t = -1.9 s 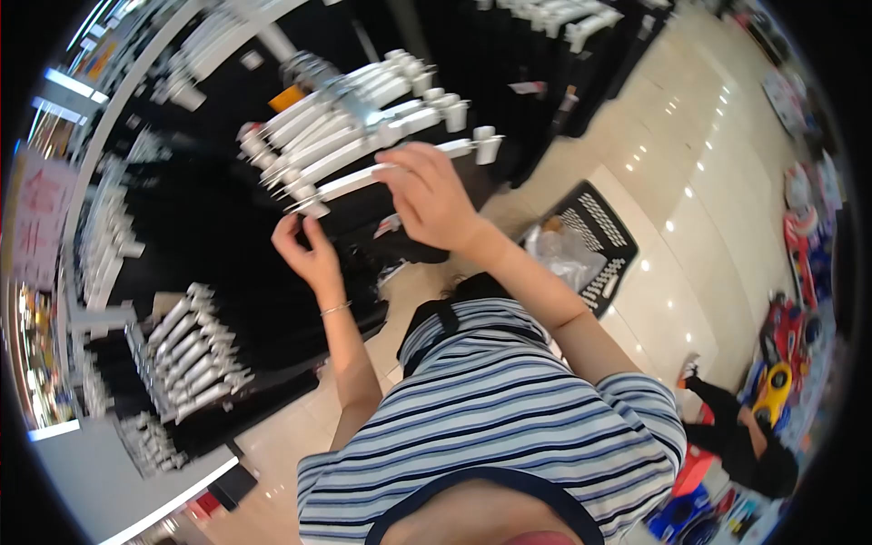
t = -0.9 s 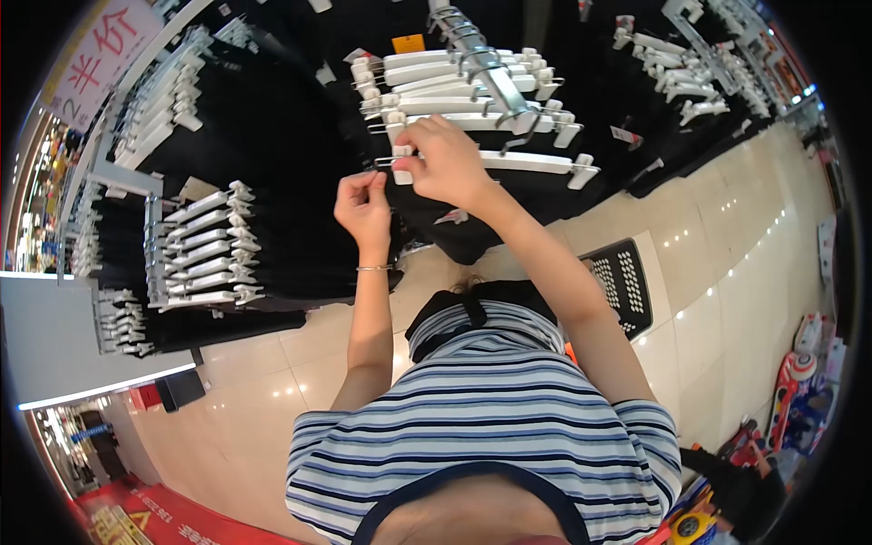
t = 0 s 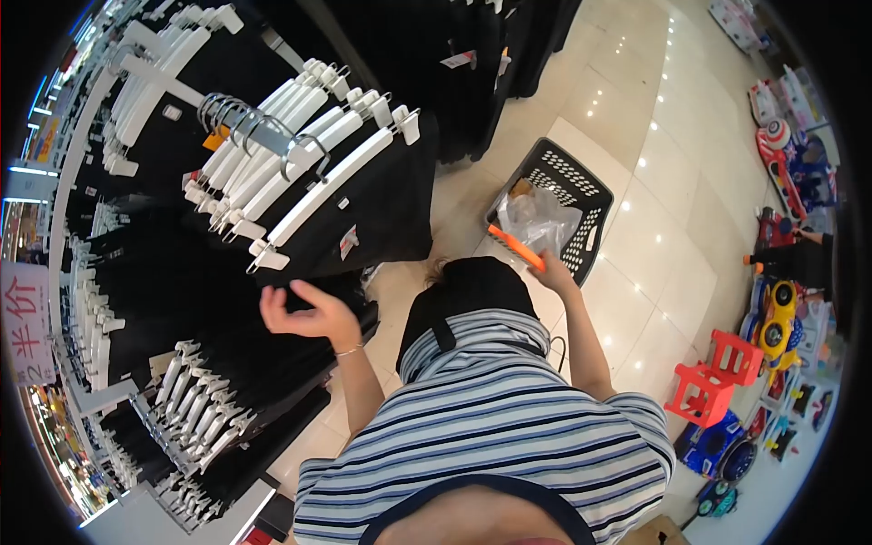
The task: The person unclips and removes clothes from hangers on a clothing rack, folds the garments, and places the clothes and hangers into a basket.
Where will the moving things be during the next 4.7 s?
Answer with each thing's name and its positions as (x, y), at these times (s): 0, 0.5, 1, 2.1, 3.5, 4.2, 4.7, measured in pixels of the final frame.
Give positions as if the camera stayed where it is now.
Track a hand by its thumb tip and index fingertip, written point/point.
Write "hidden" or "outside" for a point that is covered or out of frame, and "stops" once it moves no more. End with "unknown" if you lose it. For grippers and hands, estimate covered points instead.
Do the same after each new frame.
black shopping basket with orange handle: (549, 213) (561, 211) (584, 188) (620, 96) (631, 35) (622, 15) (615, 0)
left hand: (294, 282)/(278, 291) (516, 274)/(524, 248) (550, 237)/(551, 233) (610, 117)/(609, 116) (641, 44)/(640, 42) (637, 23)/(638, 20) (635, 7)/(634, 3)
right hand: (527, 272)/(538, 260) (533, 268)/(539, 261) (554, 240)/(556, 237) (612, 117)/(615, 119) (644, 44)/(645, 47) (640, 24)/(641, 25) (638, 5)/(637, 6)

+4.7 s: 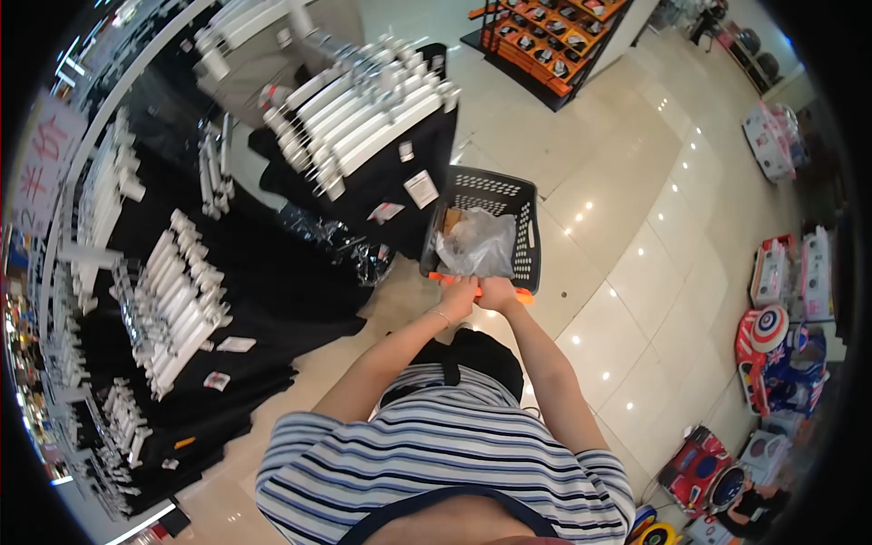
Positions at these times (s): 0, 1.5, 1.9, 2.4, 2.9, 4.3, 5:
black shopping basket with orange handle: (482, 232) (478, 208) (488, 217) stops
black trousers on white clip hanger: (395, 157) (399, 162) (391, 158) (418, 153) (462, 156) (485, 219) (485, 207)
left hand: (468, 300)/(474, 286) (361, 235)/(353, 220) (372, 219)/(348, 214) (404, 232)/(393, 225) (429, 239)/(420, 231) (405, 227)/(390, 229) (372, 201)/(351, 202)
right hand: (474, 298)/(481, 291) (488, 266)/(492, 256) (429, 145)/(416, 146) (404, 129)/(406, 129) (460, 112)/(459, 104) (489, 221)/(489, 217) (442, 159)/(434, 155)

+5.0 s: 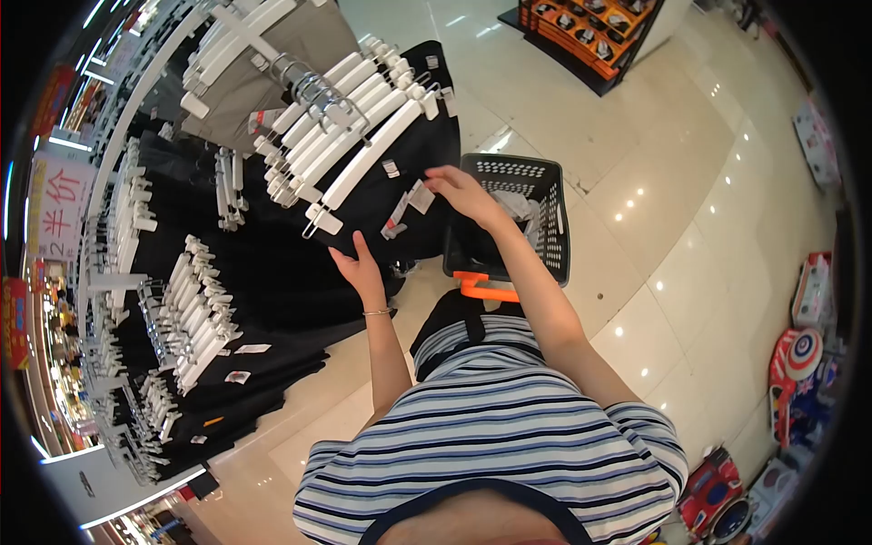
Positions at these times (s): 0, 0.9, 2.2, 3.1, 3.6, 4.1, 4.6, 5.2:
black trousers on white clip hanger: (384, 177) (513, 192) (506, 235) (506, 235) (506, 235) hidden hidden hidden
black trousers on white clip hanger: (349, 143) (349, 143) (349, 143) (408, 185) (451, 189) (535, 217) (498, 222) (498, 222)
left hand: (357, 232)/(341, 229) (476, 245)/(479, 232) (339, 220)/(313, 225) (406, 251)/(395, 240) (442, 253)/(432, 242) (497, 282)/(496, 274) (418, 373)/(420, 363) (413, 352)/(420, 327)
right hand: (434, 182)/(429, 174) (536, 140)/(539, 131) (497, 167)/(490, 150) (397, 128)/(411, 132) (480, 106)/(477, 110) (573, 173)/(573, 180) (579, 348)/(577, 345) (561, 339)/(566, 318)

